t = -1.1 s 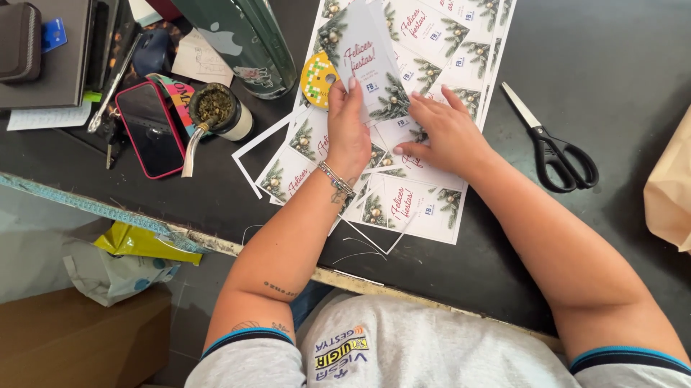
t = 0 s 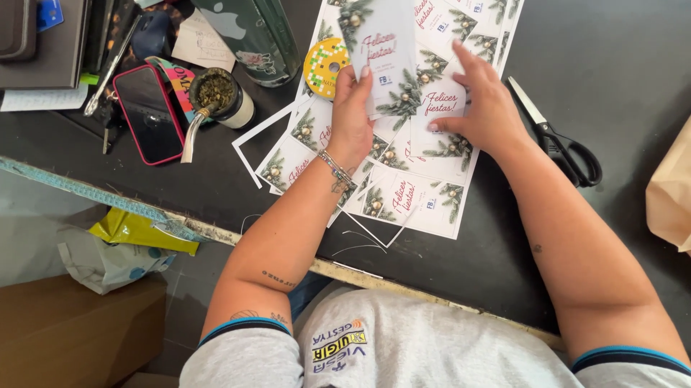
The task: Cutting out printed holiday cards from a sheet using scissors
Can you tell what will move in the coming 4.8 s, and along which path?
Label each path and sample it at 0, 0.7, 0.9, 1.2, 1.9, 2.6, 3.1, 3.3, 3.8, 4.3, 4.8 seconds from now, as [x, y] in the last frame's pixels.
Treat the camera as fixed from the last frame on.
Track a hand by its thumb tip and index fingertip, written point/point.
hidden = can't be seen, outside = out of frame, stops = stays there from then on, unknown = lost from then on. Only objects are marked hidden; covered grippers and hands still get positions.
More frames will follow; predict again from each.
stack of cut holiday cards: [380, 56] [445, 85] [453, 83] [441, 88] [444, 99] [488, 99] [468, 105] [461, 107] stops
yellow ribbon spool: [328, 69] [328, 69] [328, 69] [328, 69] [328, 69] [328, 69] [336, 61] [369, 44] [416, 78] [422, 75] [455, 65]
left hand: [367, 70]/[368, 72] [420, 101]/[417, 74] [423, 109]/[422, 79] [424, 108]/[420, 80] [428, 110]/[421, 100] [417, 117]/[404, 71] [358, 77]/[334, 47] [362, 65]/[363, 45] [413, 107]/[404, 74] [447, 121]/[437, 71] [478, 103]/[458, 25]
right hand: [431, 132]/[456, 43] [465, 86]/[523, 15] [453, 95]/[498, 24] [450, 94]/[457, 57] [471, 83]/[473, 80] [509, 63]/[522, 63] [488, 74]/[502, 70] [481, 74]/[493, 72] [485, 73]/[498, 71] [481, 74]/[498, 67] [488, 71]/[496, 60]

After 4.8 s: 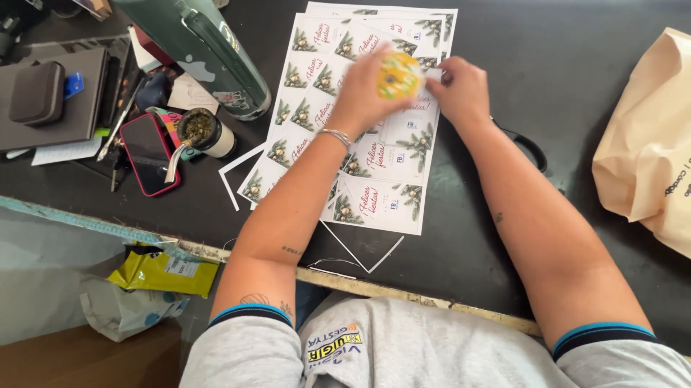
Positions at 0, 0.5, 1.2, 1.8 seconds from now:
stack of cut holiday cards: [415, 111] [409, 126] stops
yellow ribbon spool: [397, 78] [409, 97] stops
black-handled scissors: [525, 147] [525, 147] [489, 126] [489, 133]
partly cut sheet of holiday cards: [322, 112] [333, 117] [326, 121] [291, 126]
left hand: [417, 105]/[390, 44] [367, 106]/[329, 67] [304, 112]/[294, 72] [270, 83]/[262, 63]
right hand: [431, 81]/[437, 72] [438, 66]/[443, 54] [480, 144]/[492, 111] [494, 155]/[499, 128]

